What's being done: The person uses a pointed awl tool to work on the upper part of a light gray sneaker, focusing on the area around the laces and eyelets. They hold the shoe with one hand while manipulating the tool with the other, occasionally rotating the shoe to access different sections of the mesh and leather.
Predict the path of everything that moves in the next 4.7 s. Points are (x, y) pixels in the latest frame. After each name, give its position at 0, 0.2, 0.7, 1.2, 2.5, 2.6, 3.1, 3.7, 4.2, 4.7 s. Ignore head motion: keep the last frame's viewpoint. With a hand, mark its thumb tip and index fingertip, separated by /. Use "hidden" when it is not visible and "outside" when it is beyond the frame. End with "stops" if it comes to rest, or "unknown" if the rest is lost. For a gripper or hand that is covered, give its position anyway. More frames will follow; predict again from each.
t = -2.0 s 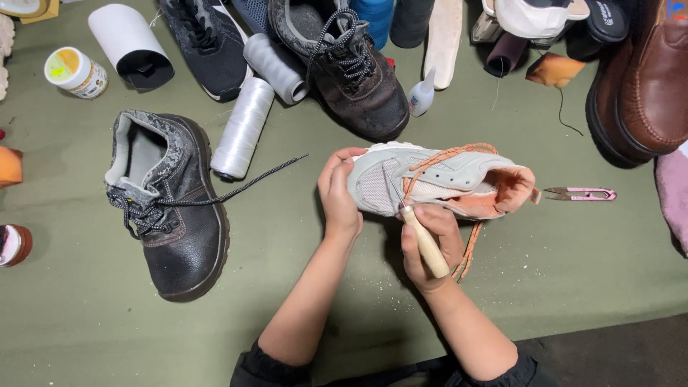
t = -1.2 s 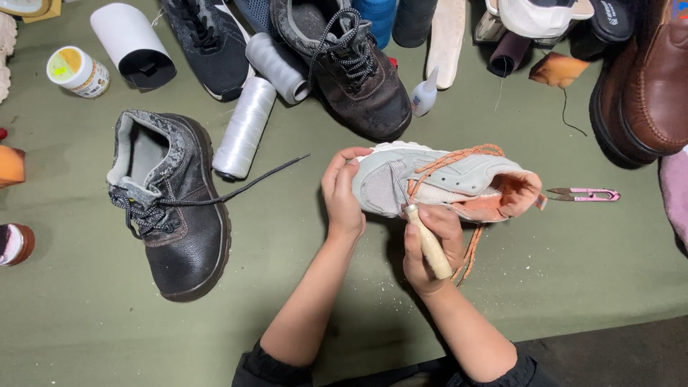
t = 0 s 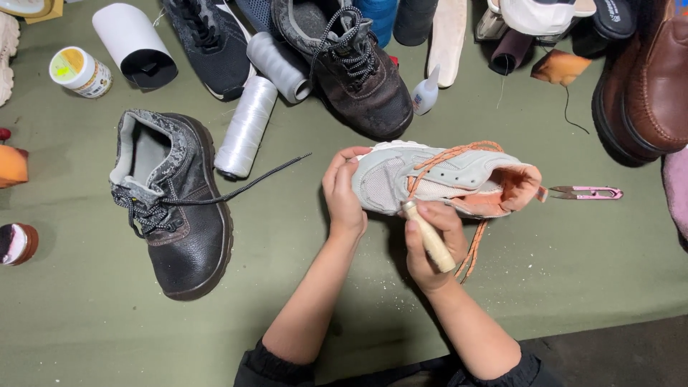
light gray sneaker with orange laces: (446, 181) (446, 181) (447, 180) (445, 182) (450, 184) (449, 184) (428, 192) (438, 241) (420, 247) (419, 245)
wooden-handled awl: (426, 231) (429, 231) (431, 231) (435, 235) (439, 238) (440, 237) (649, 204) (529, 183) stops
pink thread snips: (586, 192) (586, 192) (586, 192) (586, 192) (586, 192) (586, 192) (586, 192) (579, 198) (597, 175) (423, 173)
left hand: (354, 161)/(366, 152) (354, 162)/(366, 152) (354, 161)/(367, 152) (328, 152)/(370, 151) (357, 161)/(369, 152) (356, 162)/(367, 152) (341, 147)/(361, 156) (362, 165)/(380, 180) (340, 203)/(339, 204) (363, 211)/(362, 208)
right hand: (410, 219)/(419, 211) (415, 219)/(424, 211) (415, 221)/(424, 211) (419, 228)/(431, 213) (428, 223)/(435, 214) (431, 221)/(436, 213) (629, 191)/(643, 179) (574, 205)/(577, 192) (616, 169)/(613, 171) (415, 183)/(423, 174)

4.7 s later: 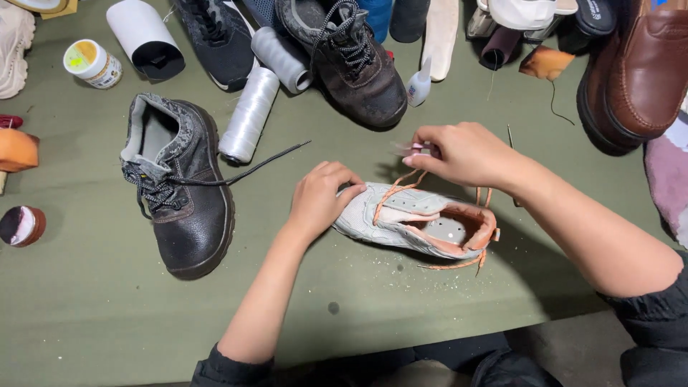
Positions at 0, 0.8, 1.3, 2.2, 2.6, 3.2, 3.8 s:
pink thread snips: (417, 149) (385, 176) (383, 177) (380, 177) (373, 179) (552, 151) (546, 166)
left hand: (361, 190)/(360, 187) (358, 181)/(356, 180) (359, 182)/(356, 182) (360, 182)/(355, 183) (359, 179)/(354, 180) (274, 262)/(266, 228) (365, 249)/(324, 224)
right hand: (410, 160)/(417, 154) (380, 184)/(400, 189) (376, 184)/(395, 188) (376, 185)/(387, 187) (375, 183)/(389, 187) (538, 153)/(560, 153) (454, 222)/(439, 198)

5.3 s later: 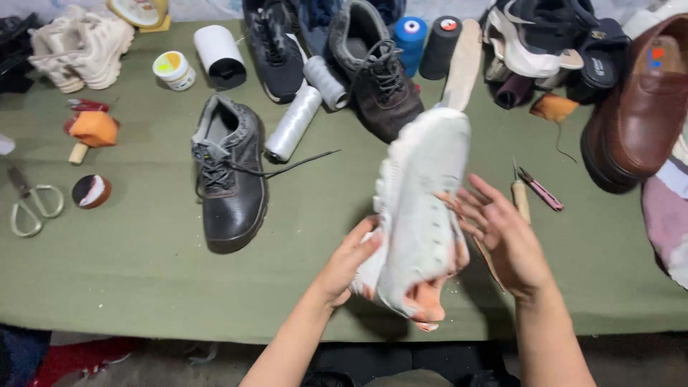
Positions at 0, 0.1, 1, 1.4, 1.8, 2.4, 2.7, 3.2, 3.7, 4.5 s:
light gray sneaker with orange laces: (421, 215) (401, 213) (383, 227) (386, 223) (389, 220) (378, 229) (385, 234) (389, 235) (384, 238) (382, 237)
wooden-handled awl: (519, 195) (519, 195) (519, 195) (519, 195) (519, 195) (519, 195) (515, 193) (444, 241) (430, 242) (427, 243)
pink thread snips: (540, 189) (540, 189) (540, 189) (545, 189) (545, 189) (574, 188) (584, 193) stops
left hand: (379, 237)/(387, 220) (367, 233)/(382, 215) (345, 214)/(388, 204) (351, 210)/(381, 200) (345, 210)/(383, 197) (331, 205)/(367, 188) (340, 200)/(369, 189) (347, 198)/(380, 183) (341, 208)/(374, 190) (339, 209)/(372, 189)
right hand: (487, 208)/(471, 180) (462, 231)/(461, 182) (436, 259)/(419, 211) (537, 200)/(544, 185) (551, 198)/(554, 193) (592, 197)/(587, 189) (500, 206)/(524, 188) (447, 245)/(451, 229) (435, 245)/(438, 231) (429, 252)/(433, 238)

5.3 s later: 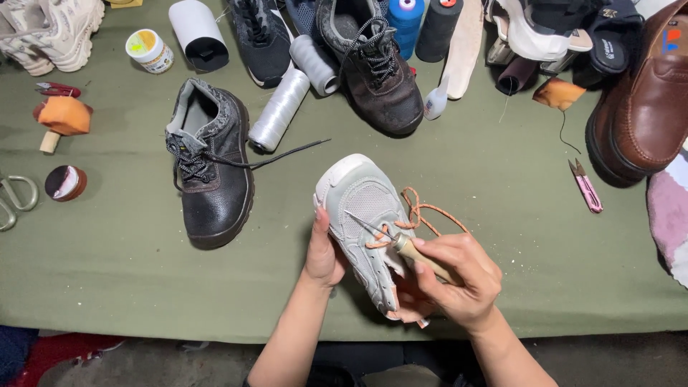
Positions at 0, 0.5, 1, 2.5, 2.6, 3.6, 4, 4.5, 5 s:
light gray sneaker with orange laces: (368, 235) (376, 227) (368, 185) (369, 179) stops
wooden-handled awl: (417, 255) (498, 214) (510, 209) (411, 219) (408, 224) (410, 222) stops
left hand: (319, 208)/(356, 184) (322, 197)/(356, 177) (301, 170)/(332, 148) (317, 187)/(319, 161) stops
right hand: (420, 259)/(422, 245) (495, 219)/(509, 214) (525, 209)/(521, 207) (399, 216)/(404, 205) stops

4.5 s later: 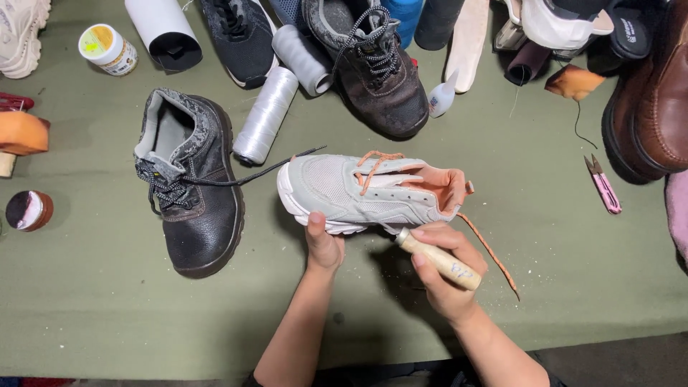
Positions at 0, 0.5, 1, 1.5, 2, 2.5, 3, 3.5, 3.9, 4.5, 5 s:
light gray sneaker with orange laces: (372, 193) (371, 194) (372, 194) (371, 193) (372, 193) (371, 194) (372, 192) (375, 193) (401, 208) (405, 209) (400, 207)
wooden-handled awl: (427, 253) (431, 258) (431, 252) (426, 255) (423, 256) (424, 263) (423, 262) (473, 264) (469, 292) (477, 296) (461, 298)
left hand: (315, 214)/(318, 173) (316, 214)/(318, 173) (318, 210)/(317, 171) (315, 209)/(316, 173) (316, 209)/(317, 173) (317, 209)/(314, 174) (317, 212)/(321, 175) (370, 232)/(304, 214) (414, 256)/(339, 232) (419, 258)/(345, 237) (410, 257)/(338, 236)
right hand: (418, 254)/(419, 239) (419, 257)/(418, 242) (414, 251)/(414, 237) (411, 252)/(409, 239) (408, 254)/(406, 240) (407, 262)/(406, 244) (409, 260)/(410, 245) (475, 267)/(454, 237) (469, 293)/(459, 272) (476, 295)/(467, 277) (457, 299)/(453, 282)

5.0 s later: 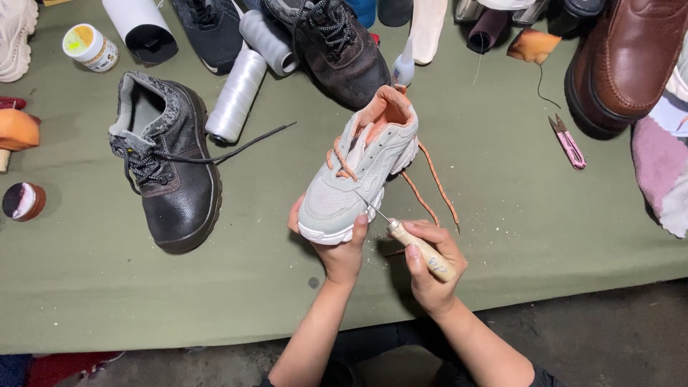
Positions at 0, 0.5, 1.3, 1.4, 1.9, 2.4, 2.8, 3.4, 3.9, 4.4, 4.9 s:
wooden-handled awl: (414, 244) (415, 242) (423, 244) (418, 248) (427, 241) (428, 241) (428, 242) (433, 245) (444, 248) (438, 250) (437, 250)
right hand: (409, 244)/(406, 231) (410, 243)/(407, 228) (419, 242)/(416, 229) (413, 245)/(410, 233) (423, 238)/(420, 226) (424, 236)/(420, 224) (423, 240)/(419, 228) (429, 243)/(425, 232) (445, 246)/(439, 234) (437, 248)/(433, 236) (437, 248)/(430, 236)

